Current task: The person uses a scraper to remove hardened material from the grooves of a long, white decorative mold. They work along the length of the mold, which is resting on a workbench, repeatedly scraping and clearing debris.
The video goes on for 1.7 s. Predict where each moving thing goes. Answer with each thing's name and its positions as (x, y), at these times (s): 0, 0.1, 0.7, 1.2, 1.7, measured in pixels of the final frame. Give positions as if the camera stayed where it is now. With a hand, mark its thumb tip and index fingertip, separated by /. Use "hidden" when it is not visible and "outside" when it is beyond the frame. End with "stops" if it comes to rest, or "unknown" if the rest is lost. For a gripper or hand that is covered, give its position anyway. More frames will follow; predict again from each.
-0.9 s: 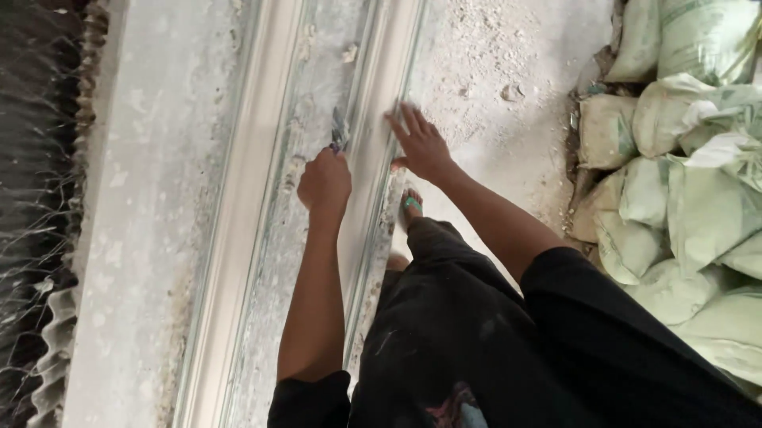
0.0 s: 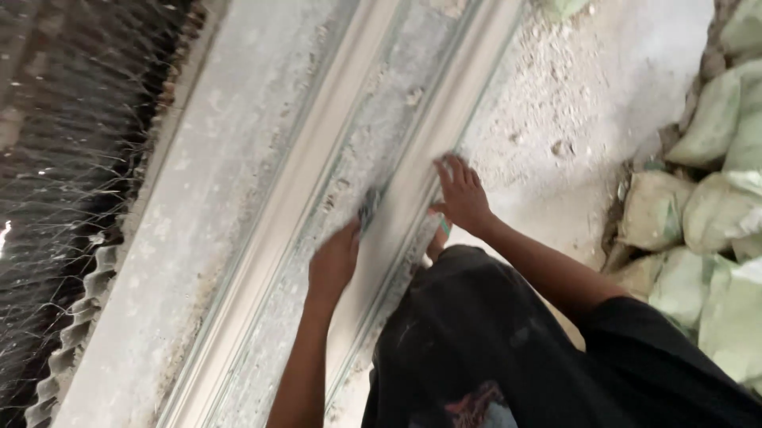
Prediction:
small metal scraper: (369, 208) (337, 263) (394, 148) (338, 238) (436, 92)
left hand: (357, 238)/(355, 222) (328, 299)/(325, 280) (388, 165)/(389, 150) (326, 270)/(325, 256) (425, 113)/(428, 101)
right hand: (430, 209)/(437, 161) (429, 210)/(436, 161) (430, 201)/(440, 150) (423, 204)/(437, 154) (456, 185)/(462, 139)

